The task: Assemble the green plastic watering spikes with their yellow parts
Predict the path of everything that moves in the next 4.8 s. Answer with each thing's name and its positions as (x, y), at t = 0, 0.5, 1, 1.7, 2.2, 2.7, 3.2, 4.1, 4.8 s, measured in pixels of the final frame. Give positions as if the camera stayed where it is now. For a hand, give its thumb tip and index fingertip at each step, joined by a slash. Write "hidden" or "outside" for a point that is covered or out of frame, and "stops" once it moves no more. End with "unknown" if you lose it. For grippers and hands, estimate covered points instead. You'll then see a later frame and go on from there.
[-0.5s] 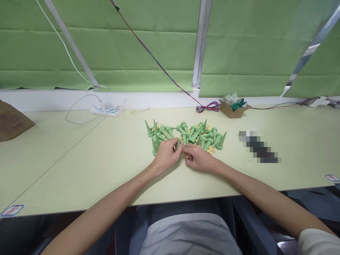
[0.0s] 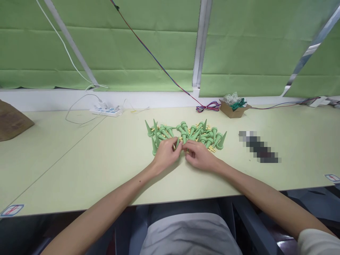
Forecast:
left hand: (182, 142)/(175, 151) (182, 144)/(181, 148) (182, 143)/(179, 149) (182, 143)/(180, 150) (183, 144)/(181, 149) (183, 141)/(180, 150) (183, 138)/(181, 148) (179, 142)/(182, 145) (179, 142)/(182, 144)
right hand: (189, 154)/(184, 155) (188, 154)/(183, 155) (187, 152)/(183, 154) (186, 150)/(181, 147) (186, 150)/(181, 149) (186, 149)/(181, 149) (186, 147)/(182, 149) (186, 146)/(186, 149) (185, 146)/(186, 150)

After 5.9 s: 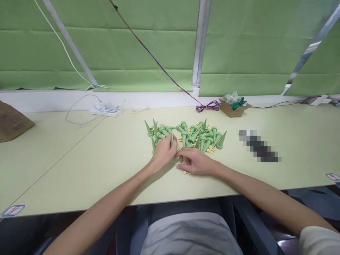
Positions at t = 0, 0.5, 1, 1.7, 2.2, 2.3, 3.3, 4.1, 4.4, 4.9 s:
green plastic watering spike: (172, 143) (172, 143) (174, 149) (172, 150) (174, 151) (174, 151) (174, 149) (175, 150) stops
small yellow plastic valve: (185, 172) (184, 165) (183, 159) (181, 144) (182, 146) (181, 146) (181, 147) (179, 152) stops
left hand: (175, 140)/(176, 144) (174, 141)/(176, 145) (176, 152)/(176, 154) (183, 140)/(179, 145) (184, 139)/(181, 146) (184, 139)/(180, 146) (178, 134)/(179, 144) stops
right hand: (178, 167)/(178, 162) (183, 165)/(185, 169) (184, 161)/(185, 164) (182, 153)/(180, 146) (183, 149)/(179, 145) (183, 149)/(178, 145) (185, 148)/(183, 153) (184, 151)/(182, 156) (183, 151)/(184, 157) (182, 150)/(190, 159)

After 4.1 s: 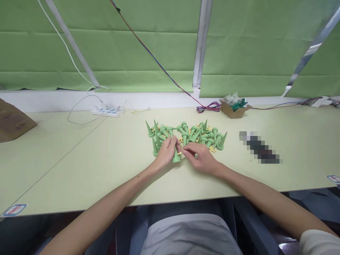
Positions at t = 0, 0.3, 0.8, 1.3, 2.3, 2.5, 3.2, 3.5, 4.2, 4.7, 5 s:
green plastic watering spike: (175, 150) (175, 151) (176, 153) (174, 148) (174, 144) (184, 144) (186, 148) (187, 147) (185, 145) (186, 143) (186, 141)
small yellow plastic valve: (180, 152) (180, 154) (180, 154) (181, 155) (188, 141) (189, 141) (189, 142) stops
left hand: (177, 135)/(180, 145) (177, 135)/(179, 145) (178, 137)/(179, 146) (180, 138)/(182, 146) (180, 137)/(176, 145) (181, 138)/(178, 152) (185, 142)/(180, 148) (187, 144)/(180, 148) (185, 142)/(181, 144) (186, 144)/(182, 147) (187, 146)/(184, 143)
right hand: (185, 151)/(183, 157) (184, 152)/(185, 158) (183, 151)/(191, 160) (179, 152)/(186, 160) (189, 139)/(190, 146) (191, 139)/(191, 146) (190, 140)/(192, 147) (190, 139)/(192, 146) (189, 138)/(192, 146) (191, 138)/(196, 149) (191, 137)/(197, 148)

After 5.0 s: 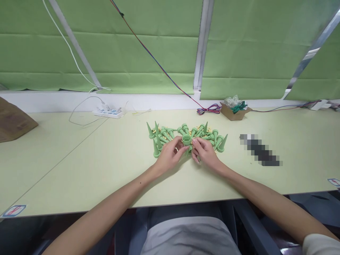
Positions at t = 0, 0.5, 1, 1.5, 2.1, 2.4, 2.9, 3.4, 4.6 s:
green plastic watering spike: (187, 142) (189, 141) (184, 144) (184, 144) (186, 146) (187, 145) (188, 145) (189, 141) (189, 151)
left hand: (188, 147)/(185, 144) (182, 138)/(183, 154) (183, 142)/(186, 156) (184, 141)/(186, 154) (186, 144)/(184, 151) (189, 147)/(185, 153) (187, 149)/(190, 149) (183, 144)/(185, 139) (189, 151)/(185, 155)

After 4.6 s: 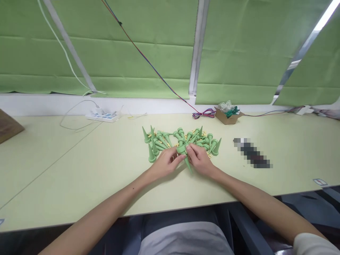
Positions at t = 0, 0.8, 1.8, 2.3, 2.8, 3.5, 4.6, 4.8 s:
green plastic watering spike: (184, 155) (180, 152) (181, 151) (182, 148) stops
left hand: (185, 155)/(180, 159) (183, 156)/(179, 156) (181, 146)/(181, 155) (185, 152)/(179, 156) (182, 152)/(184, 151) (179, 142)/(181, 160) (186, 157)/(184, 151) (186, 155)/(183, 150)

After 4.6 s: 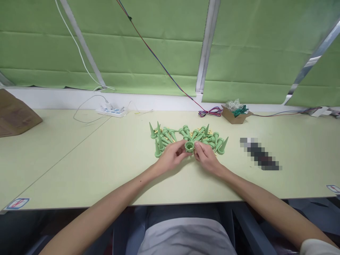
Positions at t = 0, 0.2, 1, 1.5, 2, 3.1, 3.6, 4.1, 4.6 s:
left hand: (191, 153)/(190, 148) (191, 152)/(188, 147) (187, 141)/(186, 152) (191, 147)/(186, 149) (190, 148)/(185, 147) (186, 143)/(184, 139) (186, 139)/(183, 158) (188, 144)/(189, 160) (193, 153)/(188, 148)
right hand: (195, 143)/(199, 155) (196, 143)/(198, 154) (194, 145)/(196, 155) (192, 146)/(197, 156) (192, 145)/(197, 156) (190, 146)/(194, 154) (191, 146)/(192, 153) (193, 145)/(197, 154) (192, 144)/(198, 154)

